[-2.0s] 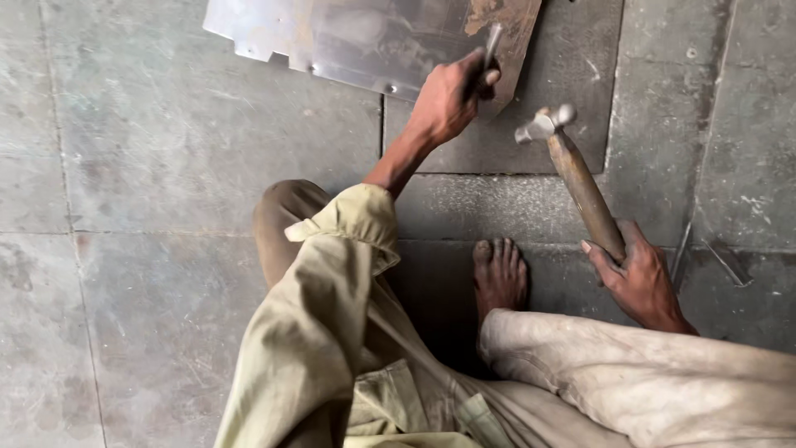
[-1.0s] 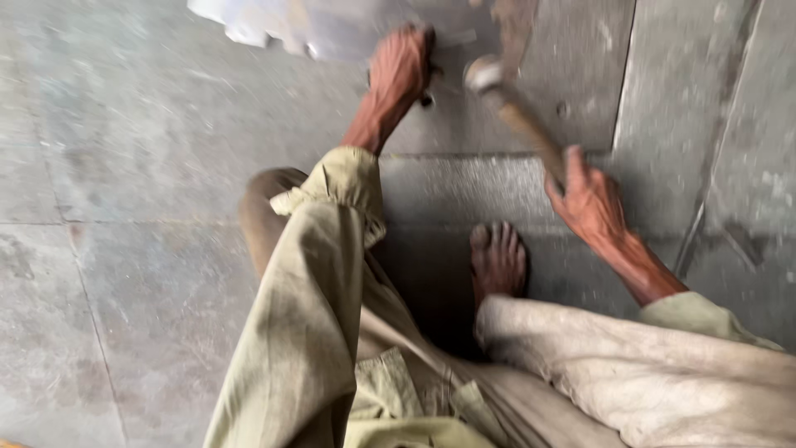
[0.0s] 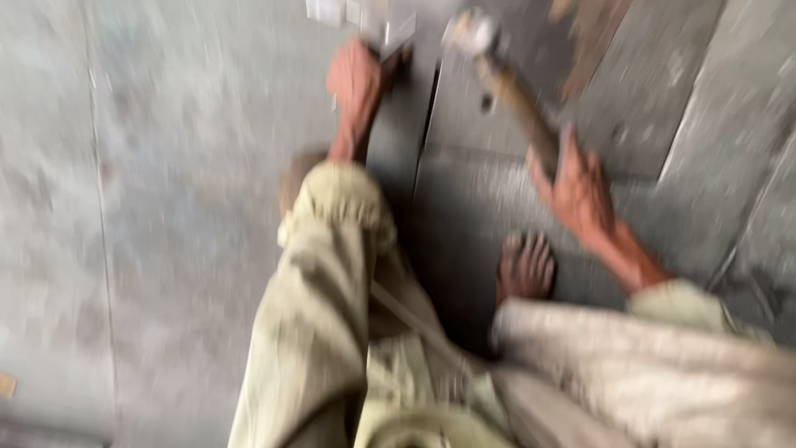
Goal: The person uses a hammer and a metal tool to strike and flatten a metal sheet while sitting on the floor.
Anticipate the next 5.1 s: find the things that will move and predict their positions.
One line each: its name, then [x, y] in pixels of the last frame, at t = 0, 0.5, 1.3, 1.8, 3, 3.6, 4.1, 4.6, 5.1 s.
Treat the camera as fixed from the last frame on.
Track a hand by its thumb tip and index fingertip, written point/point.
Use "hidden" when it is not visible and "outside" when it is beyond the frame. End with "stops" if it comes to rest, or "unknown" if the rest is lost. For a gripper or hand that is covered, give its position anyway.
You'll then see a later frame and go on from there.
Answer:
ball-peen hammer with wooden handle: [516, 97] [589, 213] [560, 78] [506, 113] [672, 254] [672, 254] [666, 304] [654, 308] [653, 257]
thin metal punch: [396, 52] [343, 28] [388, 57] [388, 56] [288, 25] [386, 49] [428, 67] [429, 39] [452, 47]
rusty metal sheet: [498, 27] [496, 34] [540, 25] [534, 60] outside outside [686, 61] [671, 89] [674, 72]
left hand: [406, 54]/[374, 62] [375, 19]/[377, 28] [402, 55]/[368, 66] [400, 66]/[366, 78] [318, 17]/[321, 26] [384, 58]/[403, 81] [443, 79]/[426, 99] [448, 48]/[440, 57] [467, 50]/[472, 54]
right hand: [536, 162]/[565, 130] [586, 266]/[607, 253] [566, 158]/[588, 138] [540, 178]/[559, 152] [688, 79]/[672, 76] [483, 120]/[463, 135] [555, 272]/[556, 261] [542, 271]/[549, 266] [619, 296]/[634, 290]

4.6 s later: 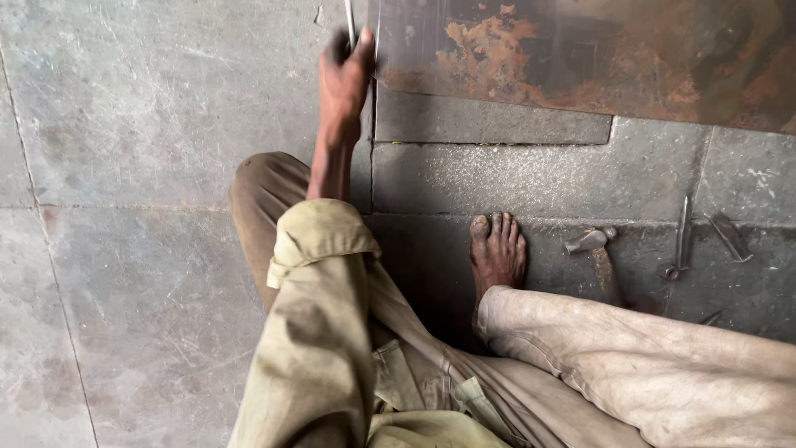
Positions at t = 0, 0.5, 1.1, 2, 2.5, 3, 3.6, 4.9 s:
ball-peen hammer with wooden handle: [604, 271] [596, 222] [613, 46] [555, 131] [476, 39] [489, 94] [624, 145] [646, 165]
thin metal punch: [351, 27] [375, 33] [445, 68] [379, 33] [345, 15] [358, 24] hidden [431, 53]
rusty metal sheet: [585, 52] [583, 35] [583, 35] [579, 2] [560, 9] [587, 8] [538, 59] [523, 59]
left hand: [371, 35]/[367, 45] [390, 34]/[398, 38] [439, 70]/[449, 51] [367, 9]/outside [365, 38]/[323, 22] [370, 32]/[339, 28] [245, 7]/[242, 18] [423, 34]/[430, 39]
right hand: [501, 250]/[507, 244] [572, 264]/[586, 256] [627, 120]/[658, 80] [558, 181]/[574, 125] [490, 105]/[493, 60] [520, 145]/[519, 111] [616, 198]/[636, 159] [629, 204]/[655, 166]

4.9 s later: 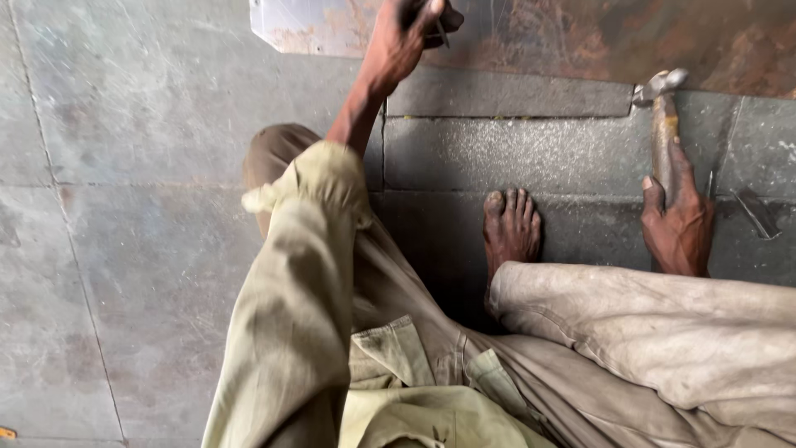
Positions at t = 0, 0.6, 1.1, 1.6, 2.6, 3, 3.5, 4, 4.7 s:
ball-peen hammer with wooden handle: [665, 139] [728, 105] [603, 27] [560, 78] [477, 44] [514, 79] [592, 210] [610, 216] [599, 199]
thin metal punch: [440, 27] [459, 18] [454, 51] [449, 58] [349, 21] [297, 10] outside outside [430, 21]
rusty metal sheet: [547, 37] [547, 37] [547, 37] [547, 37] outside outside [554, 31] [567, 63] [583, 63]
left hand: [432, 7]/[440, 12] [459, 39]/[449, 38] [448, 57]/[456, 46] [440, 64]/[442, 56] [360, 23]/[319, 35] [331, 10]/[328, 32] outside [256, 2]/[261, 17] [383, 10]/[392, 13]
right hand: [647, 182]/[675, 142] [698, 175]/[732, 121] [636, 120]/[639, 72] [573, 140]/[583, 91] [499, 104]/[501, 49] [532, 134]/[535, 83] [593, 208]/[615, 170] [611, 230]/[637, 198] [599, 245]/[620, 208]

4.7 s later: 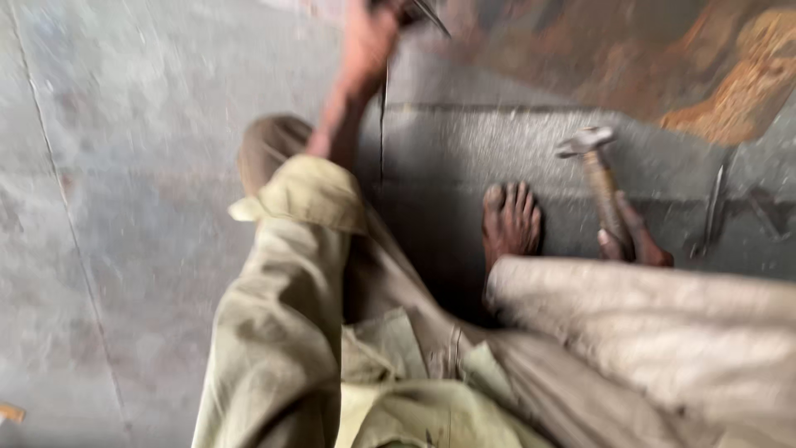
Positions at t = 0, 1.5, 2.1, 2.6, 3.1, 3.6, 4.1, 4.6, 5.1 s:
ball-peen hammer with wooden handle: [603, 189] [523, 91] [603, 53] [465, 39] [664, 203] [623, 185] [627, 186] [625, 174] [612, 167]
thin metal punch: [430, 15] [450, 72] [354, 3] [361, 8] [319, 10] [227, 37] [227, 36] [431, 51] [445, 44]
rusty metal sheet: [585, 52] [585, 52] [530, 18] [561, 38] [572, 40] [487, 58] [512, 62] [522, 64] [522, 64]
left hand: [384, 5]/[394, 9] [437, 81]/[450, 66] [364, 6]/[333, 25] [378, 8]/[348, 35] outside/[350, 15] [248, 33]/[249, 41] [249, 24]/[246, 45] [423, 32]/[426, 26] [454, 49]/[450, 44]
right hand: [604, 235]/[624, 198] [564, 151]/[571, 107] [572, 138]/[583, 79] [514, 91]/[522, 42] [651, 238]/[672, 207] [620, 222]/[638, 182] [623, 223]/[641, 181] [623, 216]/[642, 173] [630, 219]/[643, 169]

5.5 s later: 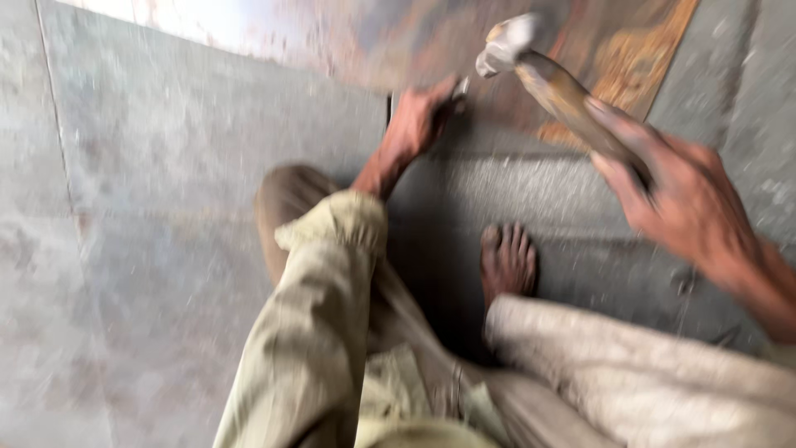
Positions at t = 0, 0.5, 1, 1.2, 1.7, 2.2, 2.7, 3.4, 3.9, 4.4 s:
ball-peen hammer with wooden handle: [566, 102] [579, 153] [617, 163] [493, 111] [495, 94] [566, 225] [566, 225] [566, 225] [554, 124] [567, 121]
thin metal punch: [460, 91] [463, 35] [410, 54] [393, 60] [372, 70] [322, 49] [362, 57] [428, 71] [441, 80] [455, 88]
rusty metal sheet: [429, 50] [429, 50] [486, 57] [535, 86] [541, 67] [491, 50] [452, 44] [434, 69] stops
left hand: [456, 103]/[460, 81] [472, 62]/[475, 46] [396, 21]/[397, 23] [406, 81]/[381, 68] [388, 71]/[377, 65] [352, 40]/[358, 59] [253, 15]/outside [418, 43]/[426, 45] [452, 95]/[465, 84] [444, 101]/[454, 91]
right hand: [602, 172]/[602, 115] [593, 199]/[601, 153] [583, 203]/[593, 158] [521, 155]/[514, 119] [513, 143]/[511, 107] [649, 95]/[649, 96] [503, 86]/[493, 102] [562, 254]/[592, 260] [585, 179]/[606, 149] [562, 178]/[589, 152]

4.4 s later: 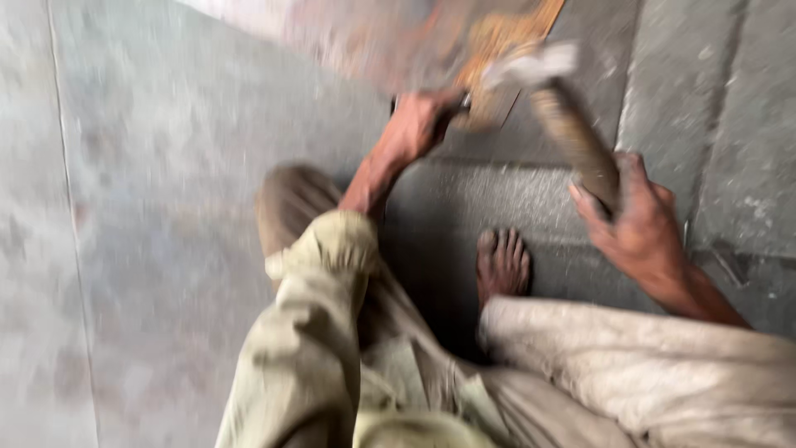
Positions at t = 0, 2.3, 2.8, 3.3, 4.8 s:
ball-peen hammer with wooden handle: [575, 134] [564, 195] stops
thin metal punch: [465, 101] [378, 105] [423, 95] [392, 82] [371, 96]
rusty metal sheet: [404, 44] outside outside [529, 1] outside
left hand: [454, 113]/[464, 103] [389, 95]/[402, 105] [435, 98]/[430, 125] [415, 93]/[412, 108] [383, 97]/[384, 109]
right hand: [569, 189]/[595, 164] [555, 48]/[568, 38] [494, 139]/[508, 127] [595, 135]/[593, 127] [480, 110]/[472, 110]

